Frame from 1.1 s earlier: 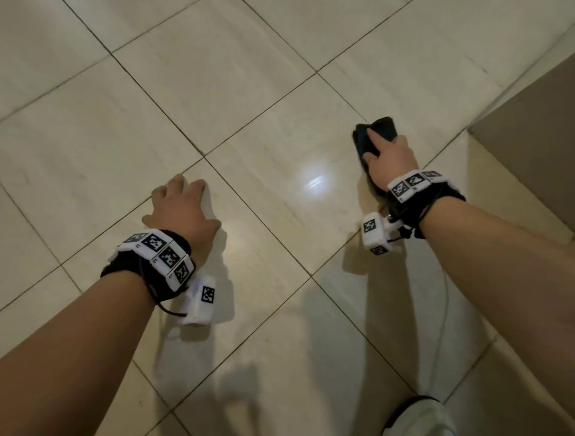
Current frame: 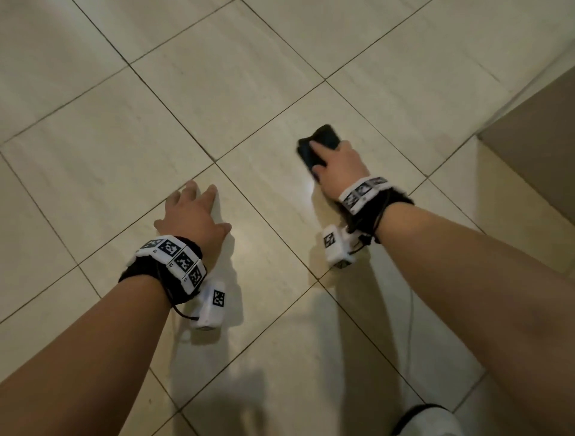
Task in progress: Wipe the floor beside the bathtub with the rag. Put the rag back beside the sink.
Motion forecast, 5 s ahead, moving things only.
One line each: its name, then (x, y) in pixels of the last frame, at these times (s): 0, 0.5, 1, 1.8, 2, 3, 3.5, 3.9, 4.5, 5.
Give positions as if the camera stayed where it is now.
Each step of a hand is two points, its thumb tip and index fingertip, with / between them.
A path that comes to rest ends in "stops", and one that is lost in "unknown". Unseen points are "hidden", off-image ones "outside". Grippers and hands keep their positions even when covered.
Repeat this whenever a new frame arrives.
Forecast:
dark folded rag: (319, 150) (353, 147) (271, 232) (324, 119) (326, 107) (202, 244) (159, 258) hidden hidden hidden
left hand: (227, 224)/(212, 187) (227, 224)/(211, 186) (223, 226)/(212, 193) (189, 221)/(169, 186) (189, 221)/(169, 186) (154, 266)/(159, 239) (30, 282)/(40, 241) unknown
right hand: (312, 166)/(307, 143) (347, 156)/(346, 134) (269, 248)/(256, 219) (318, 126)/(316, 105) (318, 115)/(318, 94) (206, 260)/(189, 239) (139, 233)/(124, 229) unknown

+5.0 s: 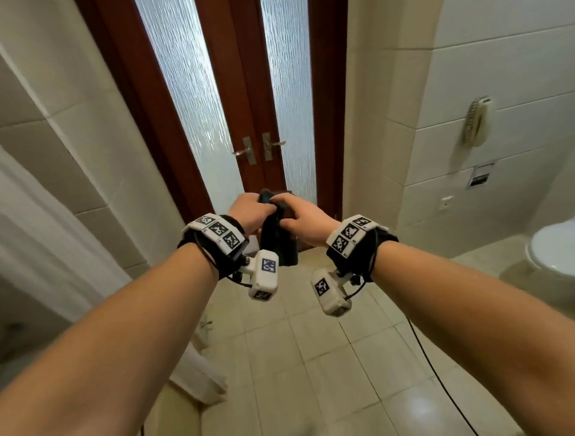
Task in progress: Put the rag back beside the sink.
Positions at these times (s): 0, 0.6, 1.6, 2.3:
dark folded rag: (278, 232) (175, 272) hidden hidden
left hand: (277, 209)/(280, 210) (171, 248)/(170, 237) unknown
right hand: (283, 223)/(272, 201) (181, 240)/(173, 236) unknown

